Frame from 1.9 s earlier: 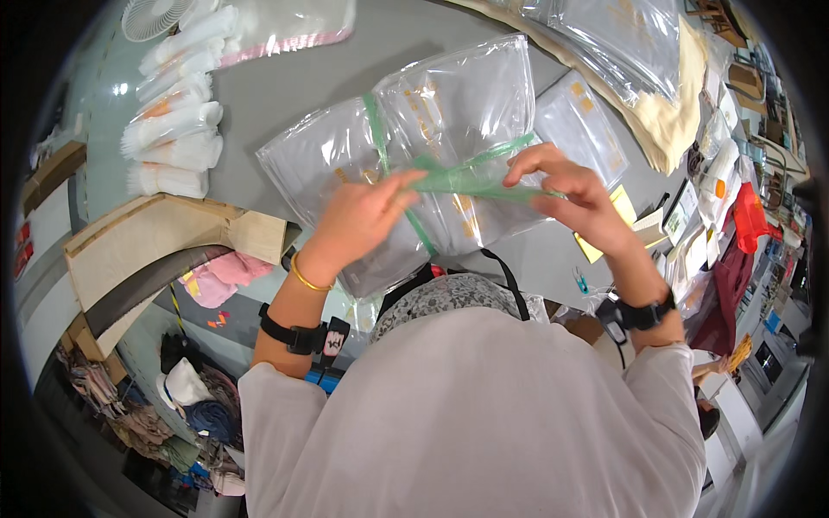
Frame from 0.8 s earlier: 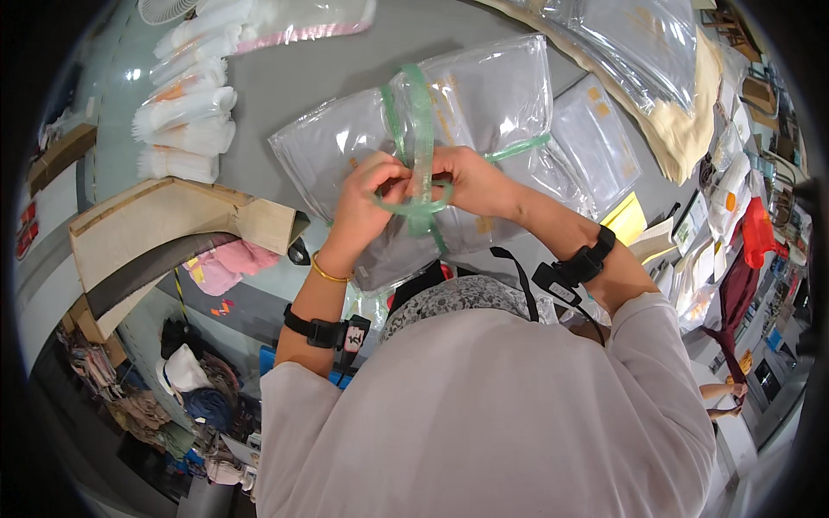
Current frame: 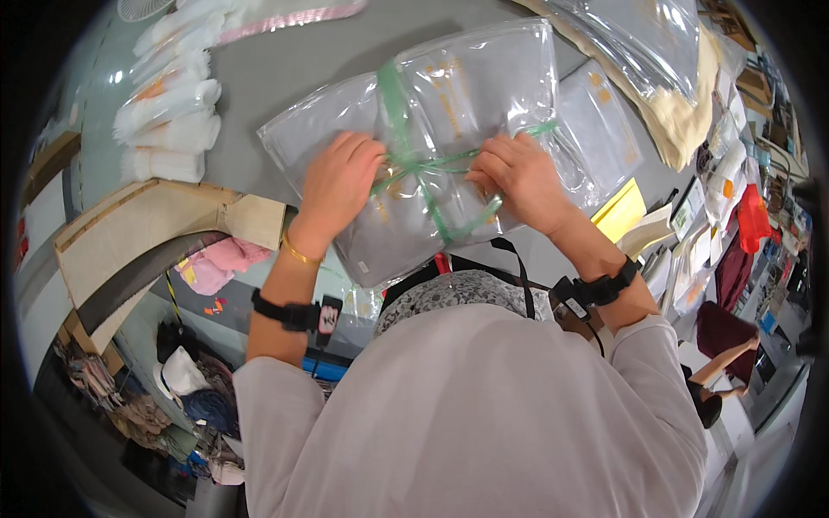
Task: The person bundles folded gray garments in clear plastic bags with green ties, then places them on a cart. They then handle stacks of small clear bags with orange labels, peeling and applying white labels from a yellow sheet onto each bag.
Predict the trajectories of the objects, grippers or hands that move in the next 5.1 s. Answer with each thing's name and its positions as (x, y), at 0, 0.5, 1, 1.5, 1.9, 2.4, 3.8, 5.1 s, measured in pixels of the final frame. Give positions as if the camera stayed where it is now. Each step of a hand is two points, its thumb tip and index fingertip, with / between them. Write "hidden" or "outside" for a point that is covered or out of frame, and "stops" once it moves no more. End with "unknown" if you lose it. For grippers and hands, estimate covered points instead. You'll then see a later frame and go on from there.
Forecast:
tied bundle of gray garments in clear bags: (414, 153) (417, 154) (411, 84) (399, 154) (405, 148) (413, 130) (236, 367) (277, 387)
green plastic tie: (414, 166) (408, 173) (395, 158) (395, 153) (410, 145) (420, 106) (215, 384) (263, 398)
left hand: (382, 166)/(379, 144) (328, 185)/(286, 154) (265, 183)/(253, 161) (283, 224)/(288, 214) (366, 207)/(358, 157) (352, 349)/(341, 343) (314, 390)/(313, 385) (292, 373)/(292, 368)
right hand: (475, 186)/(475, 167) (536, 109)/(550, 87) (584, 99)/(573, 76) (549, 162)/(539, 150) (491, 156)/(499, 103) (408, 115)/(411, 100) (218, 389)/(215, 384) (285, 428)/(282, 421)

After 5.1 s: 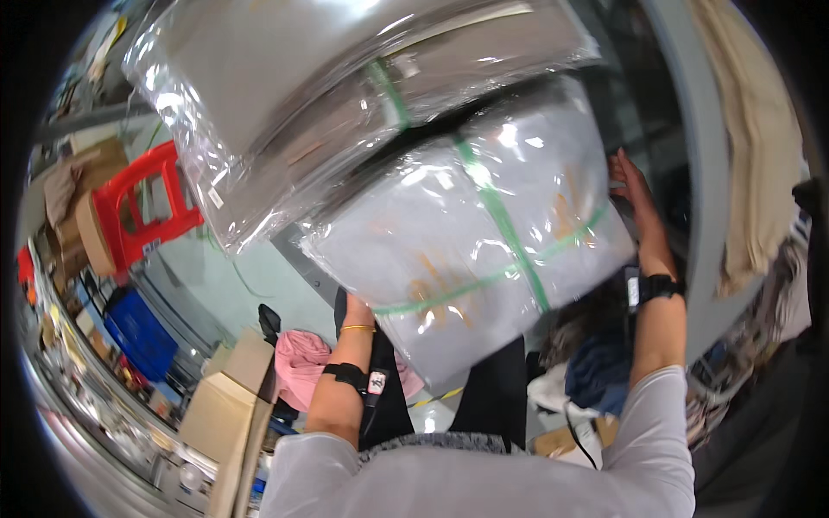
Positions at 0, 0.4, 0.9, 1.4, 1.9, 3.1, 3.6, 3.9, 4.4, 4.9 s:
tied bundle of gray garments in clear bags: (473, 233) (475, 263) (449, 243) (443, 218) (443, 203) hidden hidden hidden hidden hidden
green plastic tie: (523, 263) (527, 313) (501, 275) (478, 224) (480, 192) hidden hidden hidden hidden hidden
left hand: (348, 258)/(361, 247) (359, 280)/(368, 268) (303, 276)/(304, 266) (321, 240)/(274, 233) (326, 401)/(328, 398) (141, 409)/(143, 402) (110, 399)/(117, 397) (105, 395)/(115, 398) (98, 393)/(107, 397) (99, 393)/(109, 395)
right hand: (622, 159)/(606, 170) (582, 137)/(562, 151) (598, 126)/(567, 133) (523, 130)/(553, 108) (535, 293)/(543, 301) (82, 338)/(82, 331) (75, 365)/(72, 361) (75, 364)/(75, 354) stops

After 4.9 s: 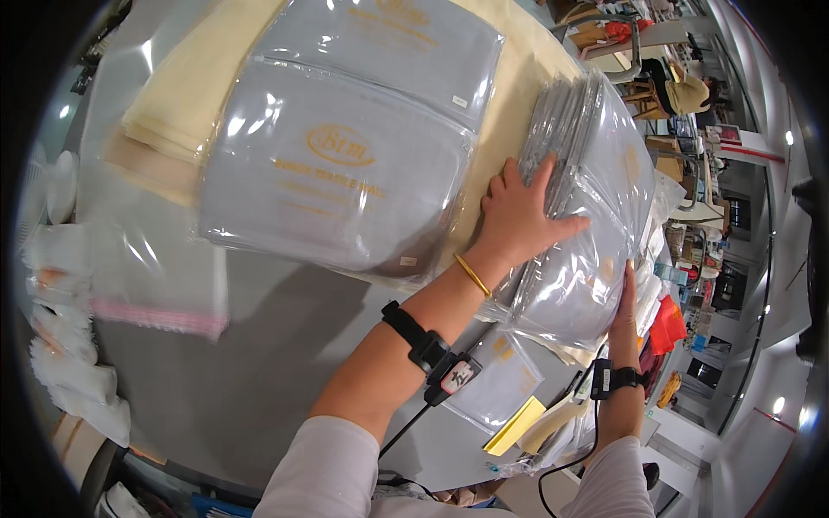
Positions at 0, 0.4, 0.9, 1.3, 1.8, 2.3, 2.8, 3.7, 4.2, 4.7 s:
thick stack of bagged gray garments: (589, 207) (597, 225) (414, 86) (410, 98) (359, 437) (340, 439) (318, 481) stops
thinner stack of bagged gray garments: (352, 117) (352, 117) (347, 140) (344, 159) (305, 421) (291, 438) hidden hidden hidden hidden
green plastic tie: hidden hidden hidden hidden hidden hidden hidden (239, 449) (308, 472) (414, 461)
left hand: (577, 227)/(545, 159) (588, 278)/(575, 180) (317, 72)/(291, 2) (323, 85)/(304, 30) (301, 495)/(258, 441) (262, 478)/(245, 398) (146, 454)/(146, 442) (244, 470)/(241, 458) (208, 439)/(201, 432) (170, 356)/(169, 348)
right hand: (627, 263)/(607, 254) (635, 289)/(613, 271) (553, 152)/(519, 144) (542, 160)/(504, 156) (452, 447)/(435, 431) (469, 432)/(449, 404) (414, 480)/(412, 473) (252, 462)/(247, 458) (341, 469)/(352, 468) (442, 454)/(450, 455)

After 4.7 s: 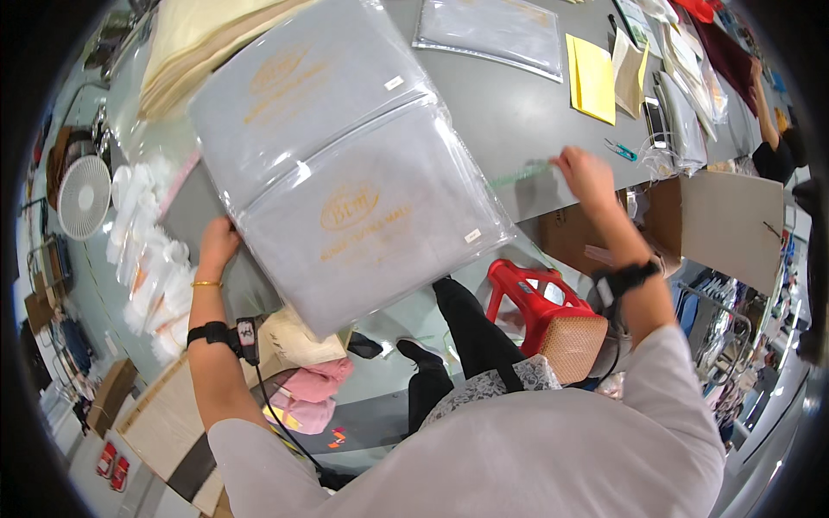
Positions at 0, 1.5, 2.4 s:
thick stack of bagged gray garments: (337, 158) (395, 150) (345, 171)
green plastic tie: (516, 175) hidden (452, 97)
left hand: (240, 228)/(239, 225) (309, 215)/(273, 193) (116, 423)/(109, 421)
right hand: (549, 160)/(562, 163) (486, 125)/(476, 122) (597, 131)/(602, 128)

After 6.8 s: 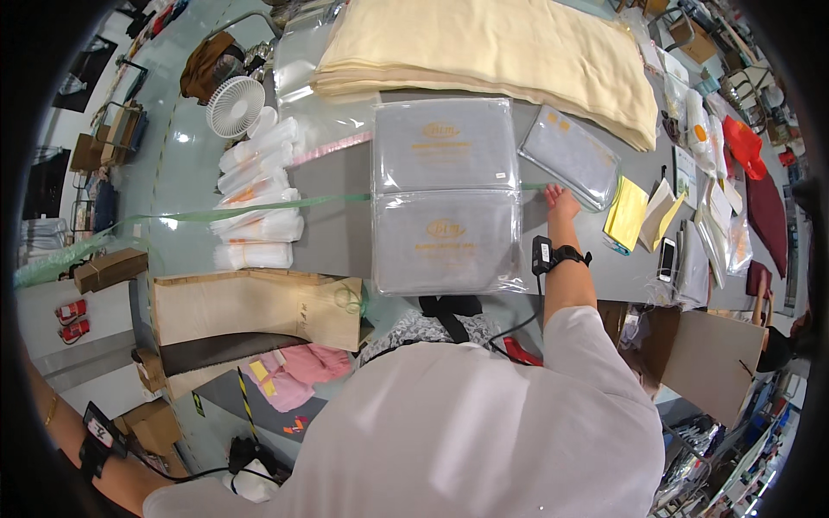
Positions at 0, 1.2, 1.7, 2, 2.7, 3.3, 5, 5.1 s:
green plastic tie: (330, 199) (326, 192) (365, 137) (305, 157) (447, 195) (446, 202) (436, 189) (435, 188)
right hand: (565, 185)/(559, 185) (590, 66)/(571, 69) (368, 15)/(373, 48) (272, 156)/(268, 134) (596, 154)/(595, 172) (598, 160)/(605, 173) (496, 111)/(505, 131) (491, 112)/(498, 131)

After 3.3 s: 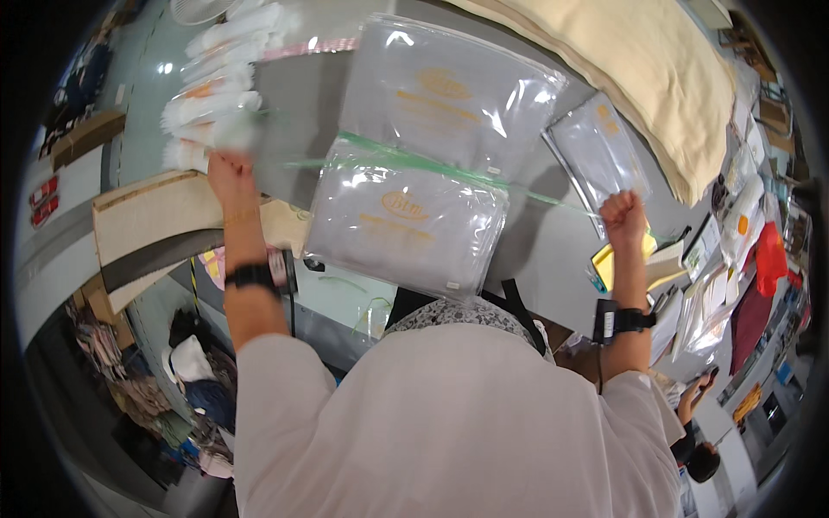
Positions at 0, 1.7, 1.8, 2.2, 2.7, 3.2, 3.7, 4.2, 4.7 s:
thick stack of bagged gray garments: (425, 158) (413, 150) (413, 147) (418, 134) stops
green plastic tie: (425, 162) (413, 149) (413, 147) (413, 119) (410, 127) (435, 117) (423, 151) (415, 139) (403, 132)
left hand: (213, 151)/(223, 162) (293, 169)/(305, 185) (297, 160)/(309, 175) (409, 119)/(396, 131) (393, 110)/(400, 133) (429, 141)/(434, 118) (403, 135)/(418, 148) (397, 126)/(392, 154) (395, 134)/(398, 148)
right hand: (629, 185)/(629, 205) (539, 80)/(538, 109) (532, 79)/(530, 105) (425, 143)/(431, 135) (415, 126)/(423, 135) (388, 183)/(397, 180) (455, 158)/(458, 150) (428, 175)/(441, 172) (434, 118)/(422, 114)

